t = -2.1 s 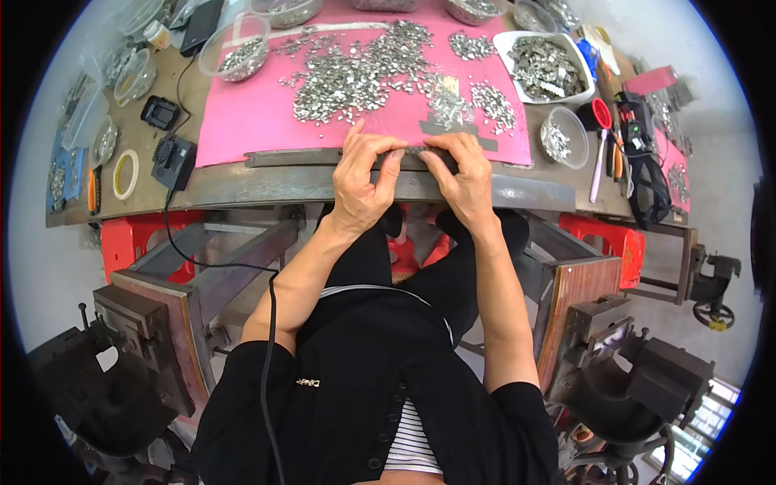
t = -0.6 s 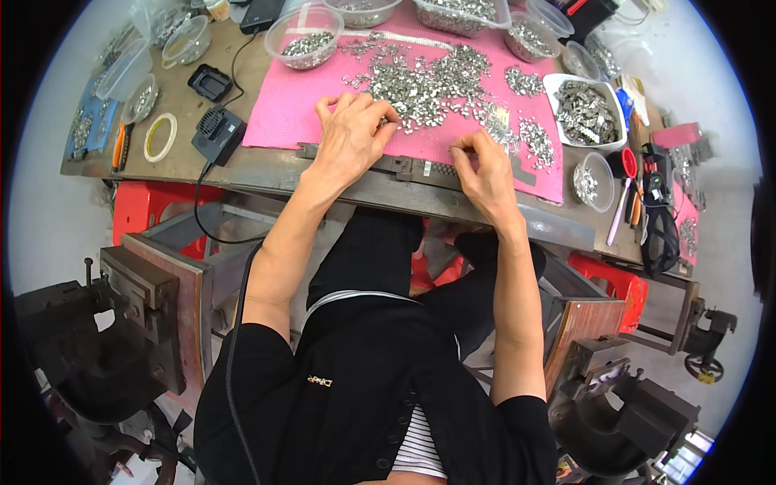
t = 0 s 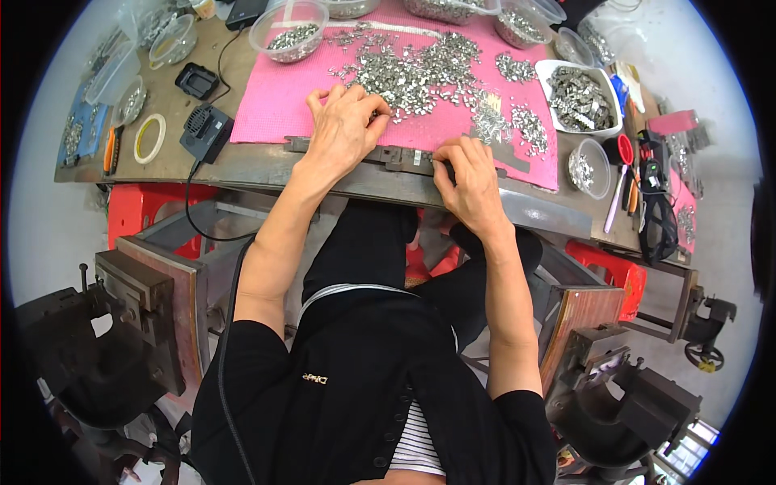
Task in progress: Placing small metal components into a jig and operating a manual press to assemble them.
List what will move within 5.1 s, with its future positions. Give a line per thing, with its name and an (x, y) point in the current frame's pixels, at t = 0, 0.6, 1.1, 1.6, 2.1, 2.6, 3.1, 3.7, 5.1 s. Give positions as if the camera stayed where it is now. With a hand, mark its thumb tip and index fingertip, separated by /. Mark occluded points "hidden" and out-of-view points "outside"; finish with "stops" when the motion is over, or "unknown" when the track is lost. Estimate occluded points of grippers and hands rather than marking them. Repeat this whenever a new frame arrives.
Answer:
small silver metal link: hidden (387, 115) (406, 133) (424, 154) (431, 155) (438, 155) hidden hidden hidden
small silver metal link: hidden hidden hidden hidden hidden hidden hidden (364, 117) (397, 129)
left hand: (383, 118)/(381, 114) (377, 121)/(375, 117) (398, 138)/(396, 135) (415, 160)/(413, 151) (417, 160)/(418, 150) (433, 160)/(425, 142) (355, 120)/(350, 115) (360, 121)/(355, 115) (392, 133)/(391, 130)
right hand: (439, 162)/(440, 156) (412, 119)/(409, 114) (441, 129)/(443, 126) (413, 127)/(410, 122) (441, 156)/(445, 151) (447, 155)/(447, 147) (417, 124)/(422, 119) (418, 122)/(422, 118) (455, 158)/(459, 152)

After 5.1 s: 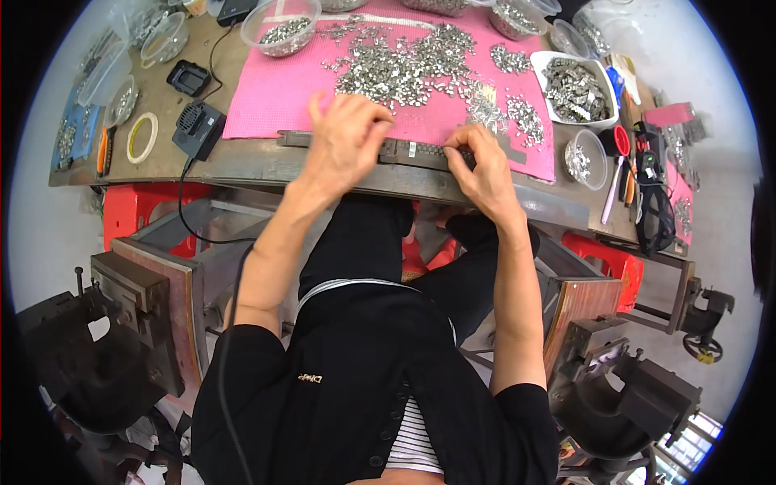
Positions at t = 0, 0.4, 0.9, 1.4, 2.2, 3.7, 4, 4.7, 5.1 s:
small silver metal link: (393, 121) (442, 150) (448, 153) hidden hidden hidden hidden hidden hidden
left hand: (387, 125)/(387, 122) (431, 153)/(431, 146) (434, 160)/(439, 151) (407, 137)/(401, 109) (388, 115)/(385, 108) (425, 139)/(424, 131) (403, 152)/(395, 134) (391, 147)/(387, 133) (390, 149)/(385, 137)
right hand: (451, 149)/(456, 144) (451, 156)/(454, 148) (458, 130)/(459, 123) (425, 115)/(414, 98) (407, 109)/(406, 106) (503, 163)/(506, 156) (584, 158)/(587, 150) (573, 157)/(576, 153) (564, 153)/(567, 151)

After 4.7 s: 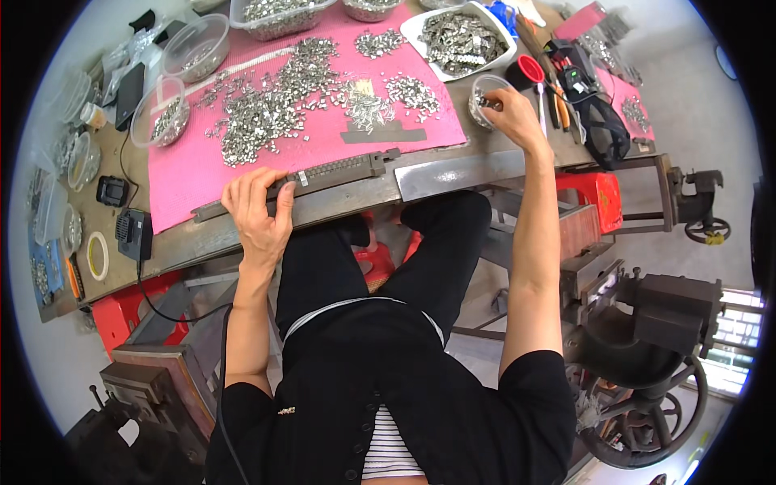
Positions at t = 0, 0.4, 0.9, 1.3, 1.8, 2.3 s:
small silver metal link: hidden (471, 113) (436, 133) (433, 136) (429, 134) (369, 156)
right hand: (486, 107)/(488, 102) (470, 109)/(472, 105) (441, 135)/(442, 128) (439, 138)/(441, 133) (430, 138)/(435, 134) (375, 156)/(379, 153)

